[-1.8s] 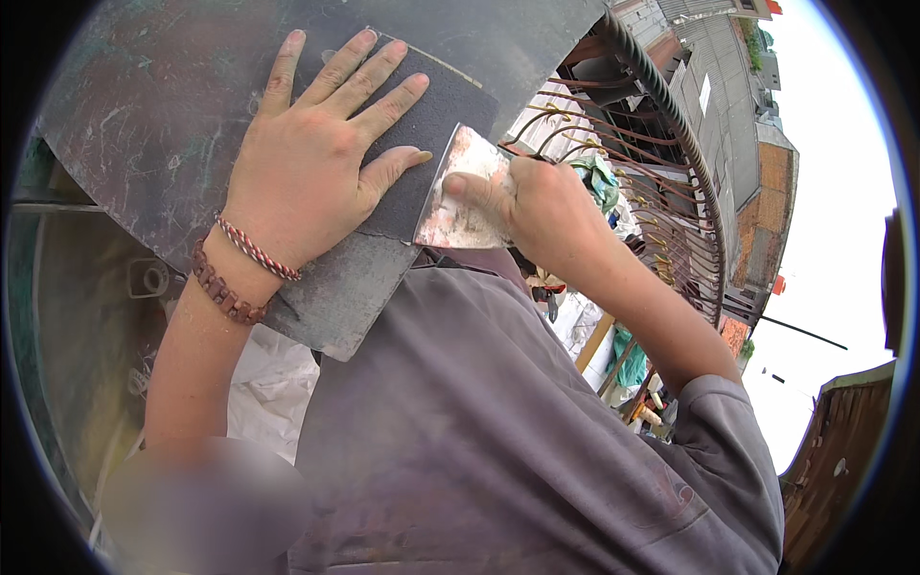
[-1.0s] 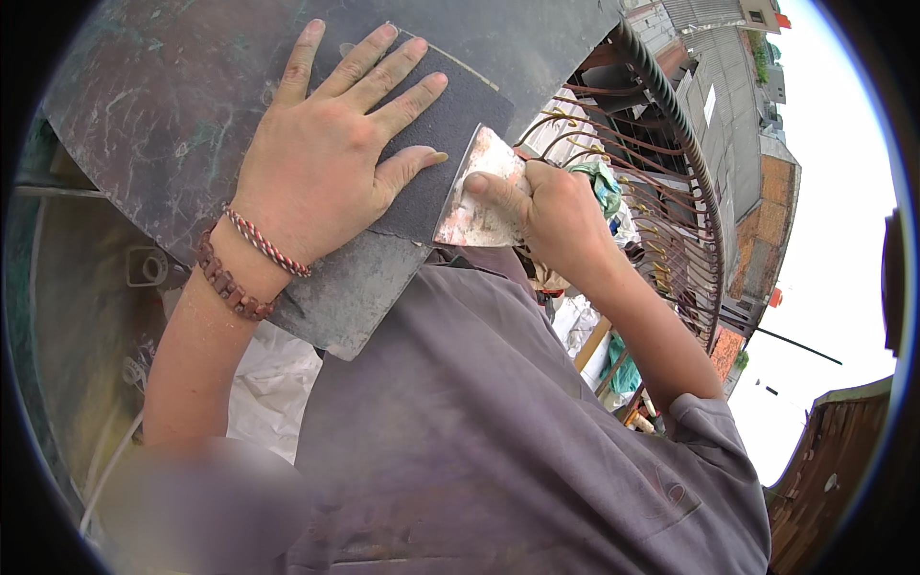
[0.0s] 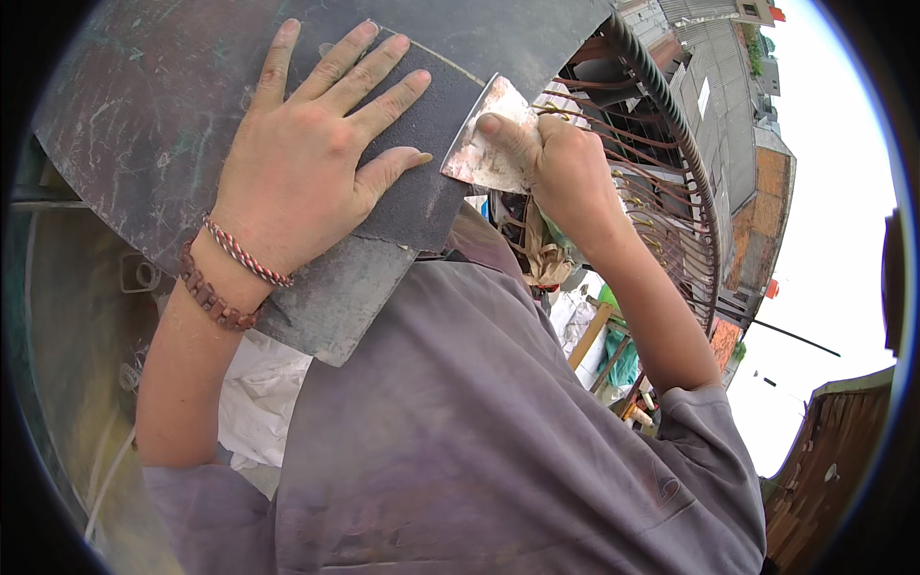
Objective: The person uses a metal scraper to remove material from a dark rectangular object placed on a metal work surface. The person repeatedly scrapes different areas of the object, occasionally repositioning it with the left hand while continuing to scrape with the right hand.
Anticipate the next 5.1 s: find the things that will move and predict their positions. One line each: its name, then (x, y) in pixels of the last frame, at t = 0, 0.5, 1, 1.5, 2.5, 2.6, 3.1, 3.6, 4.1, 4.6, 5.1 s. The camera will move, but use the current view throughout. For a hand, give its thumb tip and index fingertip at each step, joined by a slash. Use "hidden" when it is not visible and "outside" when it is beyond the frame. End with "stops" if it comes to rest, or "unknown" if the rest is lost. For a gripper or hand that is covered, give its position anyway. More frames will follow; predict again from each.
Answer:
paint-stained metal scraper with green handle: (503, 141) (496, 145) (553, 101) (615, 164) (562, 166) (565, 167) (463, 126) (461, 41) (514, 1) (528, 5) (528, 5)
dark rectangular sandpaper sheet: (390, 141) (385, 140) (399, 143) hidden hidden hidden (420, 192) (420, 192) (377, 145) (243, 124) (336, 80)
right hand: (474, 138)/(530, 173) (457, 165)/(514, 191) (544, 77)/(549, 148) (589, 113)/(595, 197) (609, 81)/(521, 182) (621, 88)/(525, 179) (494, 178)/(423, 150) (515, 114)/(489, 43) (562, 34)/outside outside outside

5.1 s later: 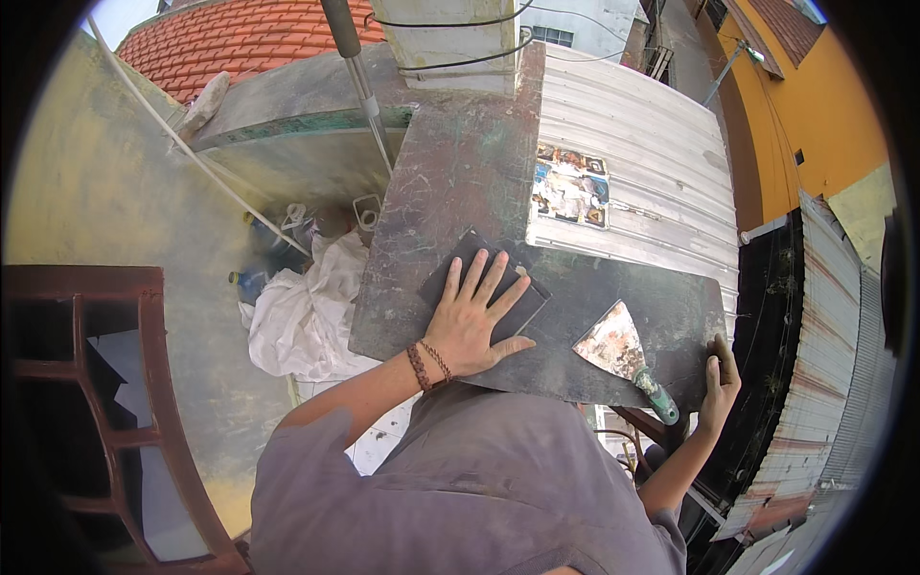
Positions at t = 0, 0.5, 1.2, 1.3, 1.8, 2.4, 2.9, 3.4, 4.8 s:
paint-stained metal scraper with green handle: (627, 358) (627, 355) (591, 340) (581, 328) (583, 324) (600, 454) (554, 408) (561, 404) (586, 396)
dark rectangular sandpaper sheet: (484, 292) (465, 270) (423, 308) (386, 238) (413, 334) (451, 369) (502, 307) (594, 335) hidden
left hand: (516, 310)/(495, 241) (504, 278)/(478, 212) (471, 342)/(469, 270) (471, 311)/(456, 241) (456, 375)/(453, 296) (475, 385)/(492, 325) (518, 345)/(549, 286) (582, 360)/(621, 306) unknown
right hand: (708, 357)/(716, 336) (636, 385)/(667, 349) (610, 369)/(622, 342) (602, 360)/(613, 334) (593, 350)/(616, 330) (575, 456)/(571, 452) (534, 409)/(553, 404) (545, 412)/(558, 402) (556, 401)/(573, 401)

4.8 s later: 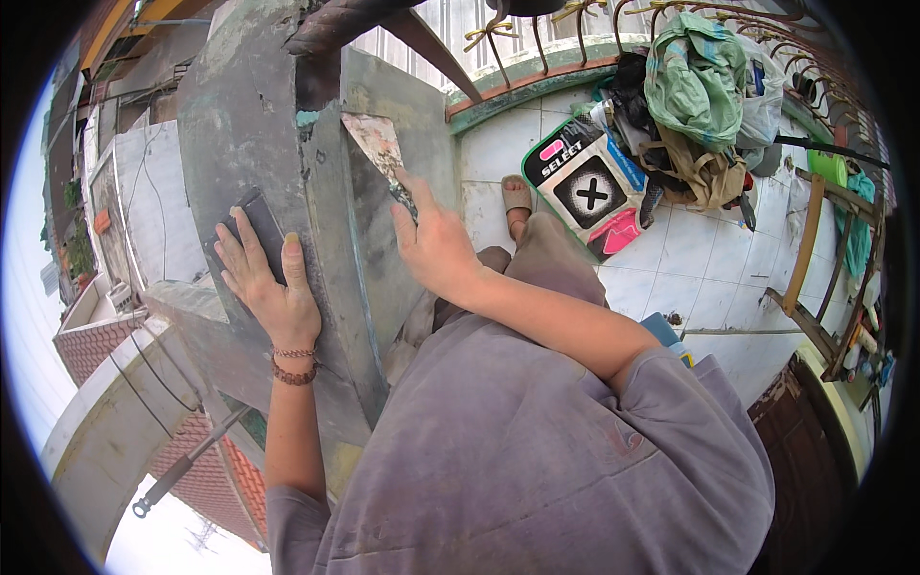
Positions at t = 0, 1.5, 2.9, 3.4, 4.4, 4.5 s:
paint-stained metal scraper with green handle: (387, 162) (382, 155) (362, 138) (362, 135) (347, 203) (348, 195)
right hand: (395, 213)/(404, 175) (378, 199)/(384, 164) (366, 183)/(367, 158) (368, 171)/(370, 143) (365, 251)/(366, 208) (365, 240)/(367, 199)

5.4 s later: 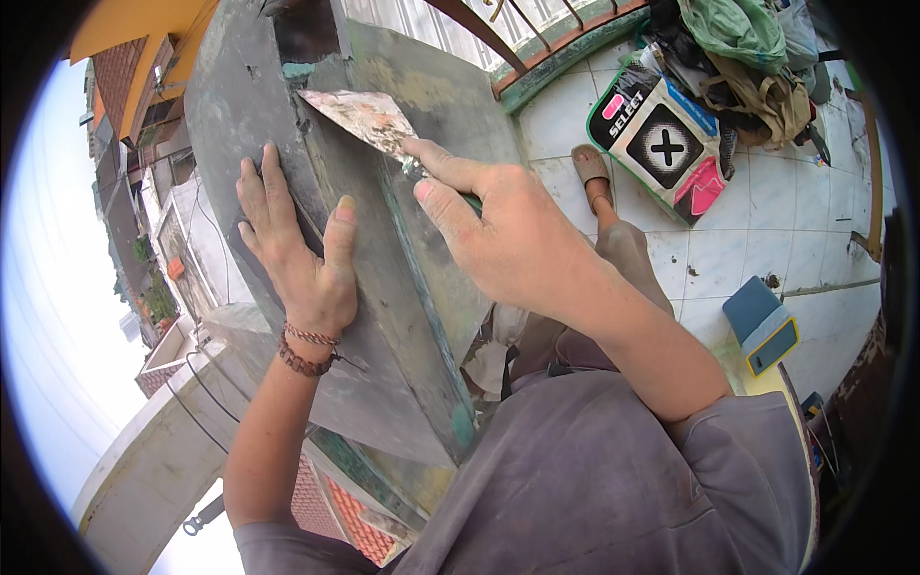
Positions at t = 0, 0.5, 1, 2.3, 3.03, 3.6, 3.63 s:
paint-stained metal scraper with green handle: (388, 138) (398, 146) (387, 128) (437, 102) (420, 112) outside outside
dark rectangular sandpaper sheet: (298, 222) (299, 219) (296, 217) (256, 230) (255, 234) (253, 216) (253, 216)
right hand: (427, 189)/(419, 153) (445, 192)/(436, 154) (430, 181)/(424, 148) (479, 169)/(477, 111) (463, 163)/(459, 134) outside outside

